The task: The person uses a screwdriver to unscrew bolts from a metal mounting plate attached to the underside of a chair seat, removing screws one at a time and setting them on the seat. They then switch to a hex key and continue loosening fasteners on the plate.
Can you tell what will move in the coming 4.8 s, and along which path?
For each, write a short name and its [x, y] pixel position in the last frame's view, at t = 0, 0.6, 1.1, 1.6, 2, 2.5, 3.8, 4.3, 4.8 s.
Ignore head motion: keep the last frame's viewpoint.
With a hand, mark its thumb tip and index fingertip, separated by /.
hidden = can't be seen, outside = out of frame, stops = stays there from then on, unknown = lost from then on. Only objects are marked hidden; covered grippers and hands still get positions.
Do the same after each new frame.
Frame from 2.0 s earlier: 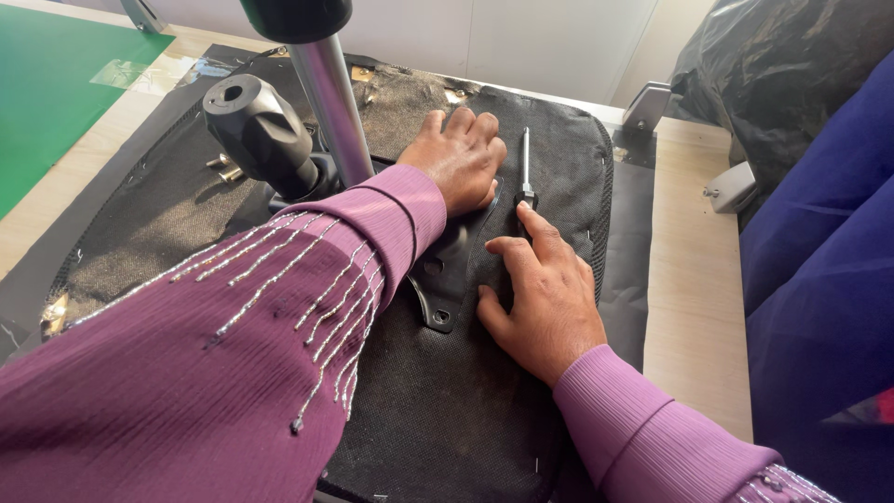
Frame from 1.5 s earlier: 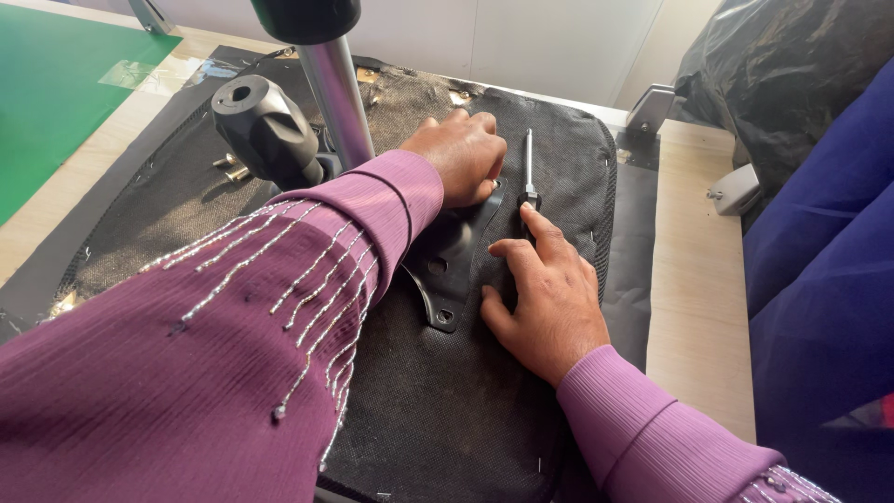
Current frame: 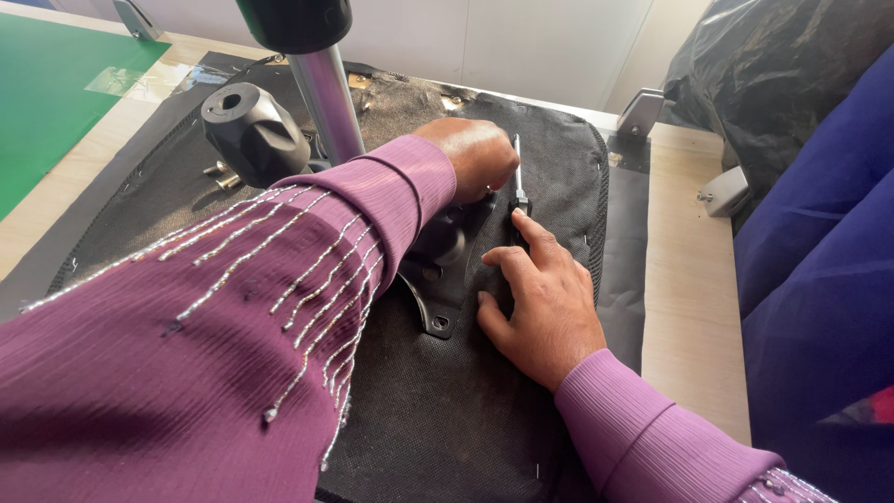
left hand: [479, 183]/[490, 188] [481, 181]/[490, 181] [484, 190]/[501, 174] [490, 188]/[500, 169] [484, 198]/[496, 182] [489, 176]/[494, 166] [485, 182]/[480, 194] [482, 182]/[481, 191] [485, 176]/[489, 177]

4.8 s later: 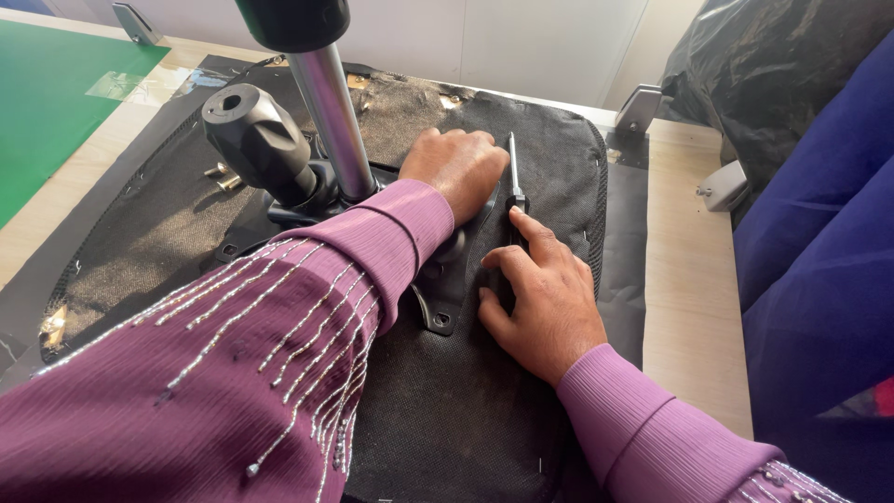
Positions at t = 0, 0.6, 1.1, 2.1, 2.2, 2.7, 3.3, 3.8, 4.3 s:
left hand: [480, 173]/[483, 173] [481, 185]/[478, 175] [483, 176]/[482, 166] [488, 171]/[476, 159] [490, 177]/[476, 160] [489, 194]/[481, 160] stops

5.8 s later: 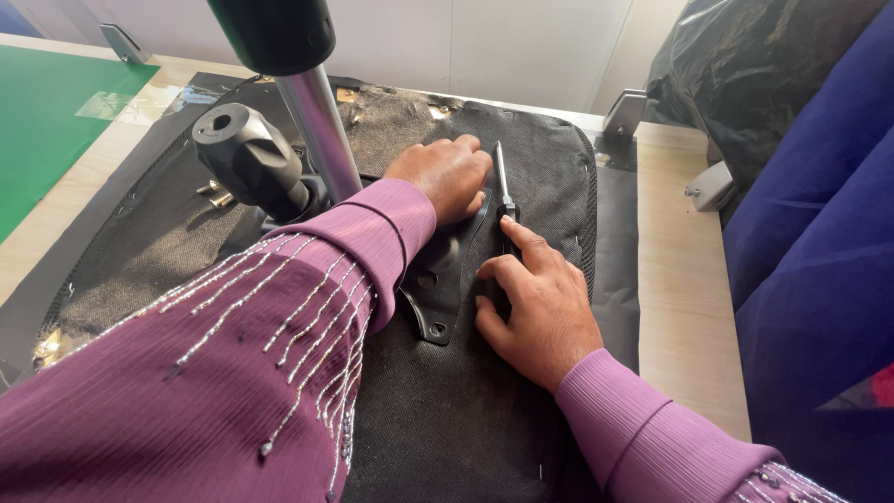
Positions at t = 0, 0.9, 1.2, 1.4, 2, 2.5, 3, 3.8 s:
left hand: [478, 196]/[472, 175] [475, 198]/[473, 181] [472, 197]/[468, 194] [472, 197]/[465, 183] [479, 200]/[471, 167] [476, 200]/[470, 184] [473, 198]/[479, 178] [471, 195]/[478, 182]

